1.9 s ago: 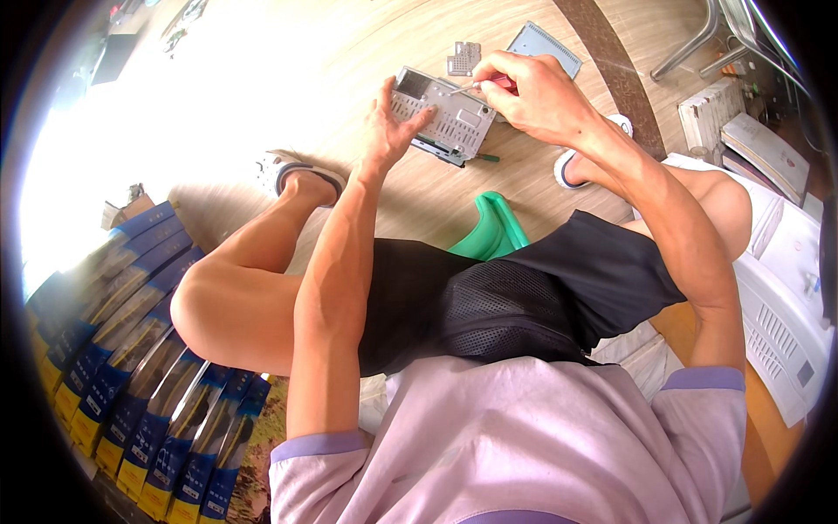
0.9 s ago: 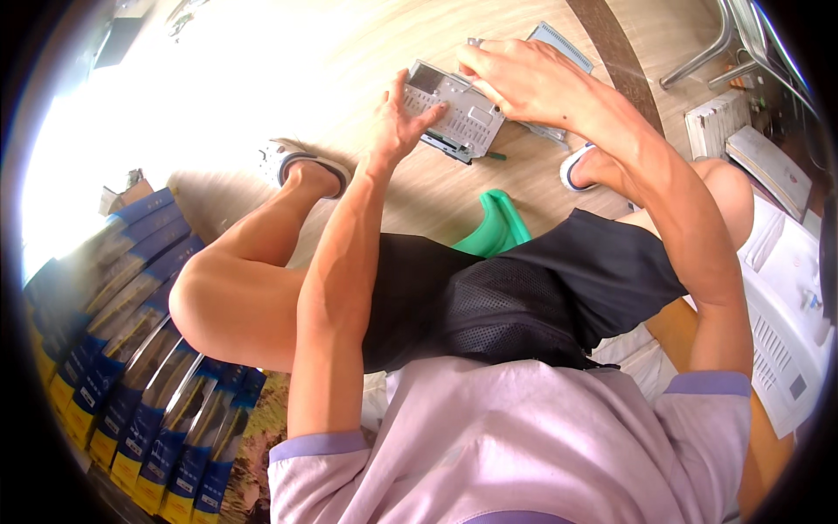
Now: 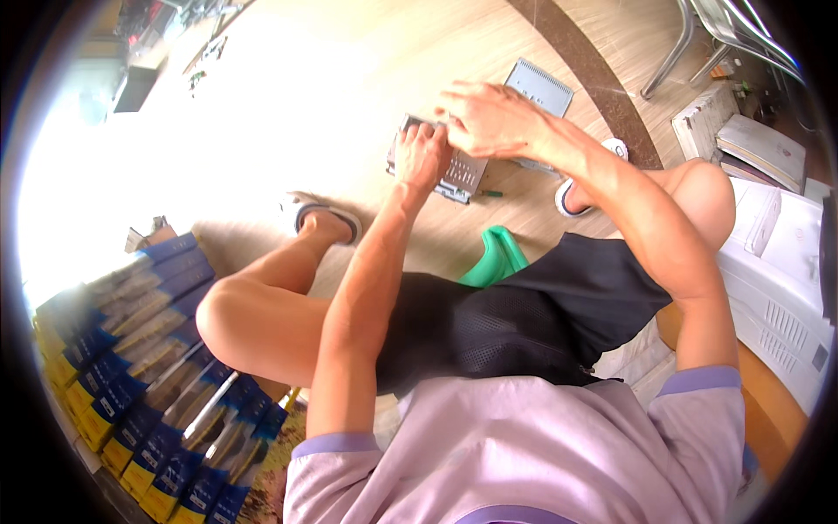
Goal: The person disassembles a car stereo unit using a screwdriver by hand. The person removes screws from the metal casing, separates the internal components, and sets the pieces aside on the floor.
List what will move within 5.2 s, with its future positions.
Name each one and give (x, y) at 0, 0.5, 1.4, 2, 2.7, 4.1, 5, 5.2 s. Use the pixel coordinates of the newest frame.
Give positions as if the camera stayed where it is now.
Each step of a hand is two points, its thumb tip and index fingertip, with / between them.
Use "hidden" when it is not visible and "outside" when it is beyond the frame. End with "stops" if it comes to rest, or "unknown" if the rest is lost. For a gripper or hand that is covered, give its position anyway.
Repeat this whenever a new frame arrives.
left hand: (450, 144)/(443, 135) (438, 159)/(438, 148) (438, 145)/(431, 134) (441, 142)/(436, 130) (445, 148)/(440, 140) (456, 144)/(450, 131) stops
right hand: (454, 120)/(445, 111) (434, 145)/(430, 133) (437, 132)/(431, 124) (429, 136)/(421, 122) (444, 139)/(434, 127) (452, 126)/(445, 126) (455, 130)/(444, 120) (445, 129)/(434, 121)

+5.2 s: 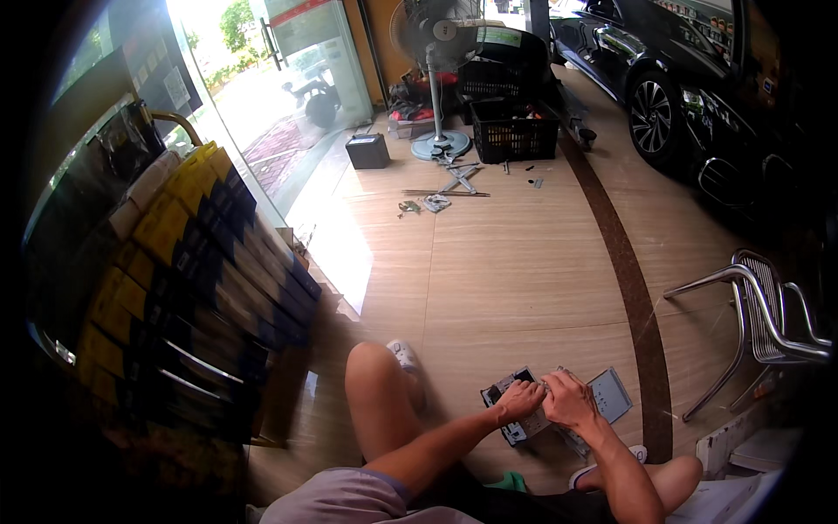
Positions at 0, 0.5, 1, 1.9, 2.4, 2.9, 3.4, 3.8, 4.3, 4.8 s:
red-handled screwdriver: hidden hidden hidden (571, 375) (570, 374) (571, 377) (576, 374) (578, 376) (583, 376) (645, 362)
left hand: (536, 401)/(539, 392) (534, 401)/(538, 391) (534, 400)/(535, 393) (536, 395)/(531, 393) (538, 397)/(535, 390) (534, 397)/(532, 390) (535, 391)/(528, 390) (535, 392)/(527, 392) (535, 393)/(527, 394) (552, 377)/(543, 388)
right hand: (548, 386)/(545, 379) (546, 392)/(546, 385) (543, 392)/(543, 382) (577, 372)/(575, 363) (575, 371)/(572, 361) (576, 375)/(574, 364) (582, 379)/(581, 369) (585, 379)/(584, 369) (587, 380)/(586, 372) (650, 363)/(651, 352)

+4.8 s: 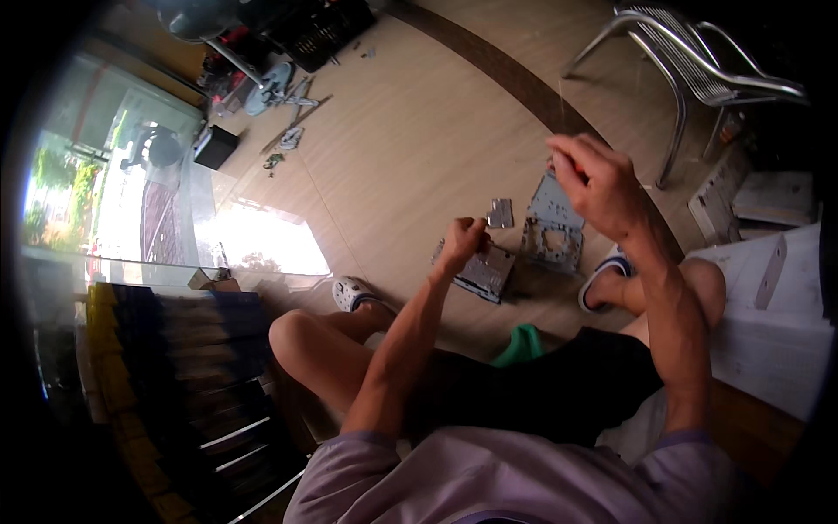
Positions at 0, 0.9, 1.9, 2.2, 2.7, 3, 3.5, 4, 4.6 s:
red-handled screwdriver: (554, 160) (700, 146) (545, 177) (499, 219) (492, 217) (491, 226) (490, 224) (490, 226) (481, 225)
left hand: (485, 220)/(485, 234) (537, 195)/(536, 204) (425, 204)/(414, 209) (432, 302)/(427, 299) (453, 289)/(460, 271) (451, 303)/(461, 275) stops
right hand: (561, 158)/(555, 144) (709, 152)/(709, 141) (538, 173)/(531, 160) (494, 223)/(492, 212) (486, 215)/(486, 208) (489, 222)/(489, 216) (487, 223)/(486, 216) (487, 223)/(486, 218) (465, 221)/(485, 212)

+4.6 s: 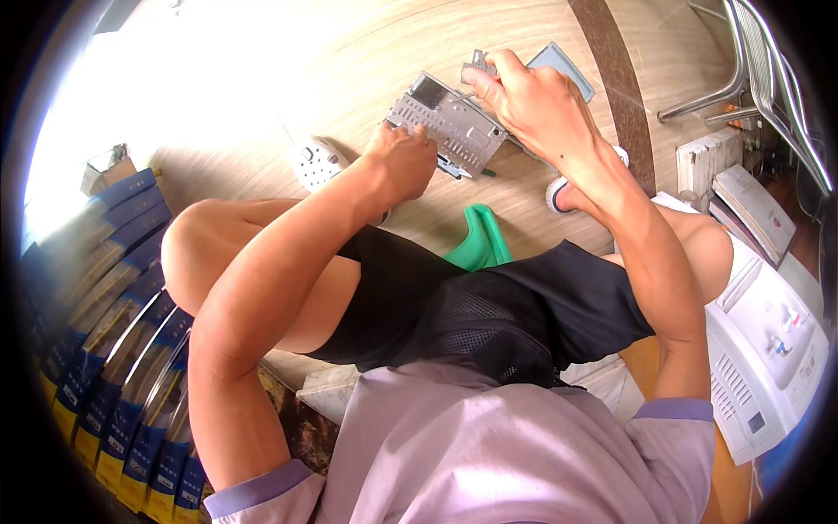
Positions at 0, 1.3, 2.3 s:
left hand: (412, 174)/(421, 148) (422, 163)/(418, 155) (452, 111)/(463, 99)
right hand: (471, 81)/(497, 74) (479, 87)/(469, 68) (453, 100)/(448, 88)

